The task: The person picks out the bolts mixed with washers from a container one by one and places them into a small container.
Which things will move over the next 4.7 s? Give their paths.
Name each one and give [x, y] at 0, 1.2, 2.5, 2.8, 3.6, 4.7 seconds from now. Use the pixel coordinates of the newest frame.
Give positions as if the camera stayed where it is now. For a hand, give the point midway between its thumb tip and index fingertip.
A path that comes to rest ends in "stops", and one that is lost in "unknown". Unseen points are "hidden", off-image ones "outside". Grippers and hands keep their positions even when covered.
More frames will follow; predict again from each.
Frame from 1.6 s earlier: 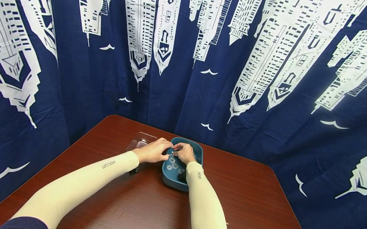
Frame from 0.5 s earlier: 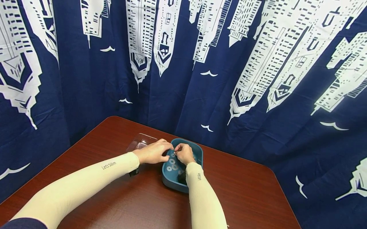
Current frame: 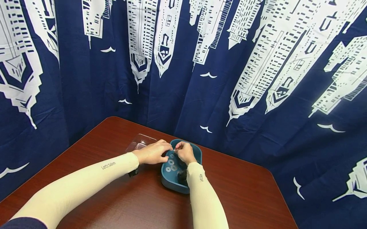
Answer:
small silver bolt: [175, 149] [174, 142] [158, 138] [154, 137] [148, 138] [145, 139]
left hand: [174, 154] [165, 143] [146, 139] [143, 140] [139, 142] [138, 143]
right hand: [179, 150] [178, 142] [163, 137] [161, 138] [154, 139] [155, 140]

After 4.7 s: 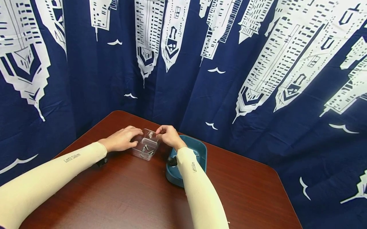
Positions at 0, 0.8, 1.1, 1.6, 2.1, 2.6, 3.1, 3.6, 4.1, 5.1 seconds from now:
left hand: [144, 138] [146, 137] [148, 137] [155, 137] [163, 139] [172, 143] [177, 146] [177, 150] stops
right hand: [160, 136] [170, 138] [174, 139] [180, 140] [187, 143] [191, 146] [193, 149] [194, 150] [191, 151] [188, 150]

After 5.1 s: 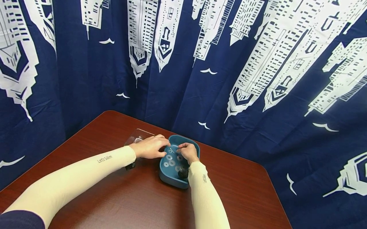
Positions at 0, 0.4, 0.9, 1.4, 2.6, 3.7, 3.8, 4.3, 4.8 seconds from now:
small silver bolt: [173, 151] [173, 151] [173, 151] [173, 150] [173, 150] [175, 147] [175, 146] [175, 144] [173, 139]
left hand: [172, 150] [173, 150] [172, 150] [172, 150] [172, 150] [172, 150] [172, 150] [173, 148] [168, 144]
right hand: [181, 150] [179, 150] [178, 152] [178, 152] [178, 150] [181, 147] [181, 147] [182, 143] [180, 139]

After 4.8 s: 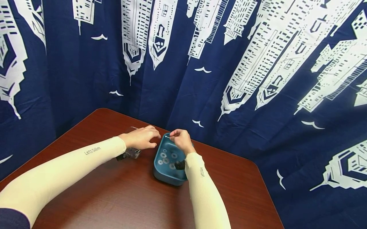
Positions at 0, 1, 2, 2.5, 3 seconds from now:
small silver bolt: [168, 137] [156, 133] [144, 132] [140, 133] [138, 135]
left hand: [162, 142] [146, 135] [132, 133] [129, 134] [128, 136]
right hand: [174, 137] [163, 134] [151, 134] [148, 134] [146, 136]

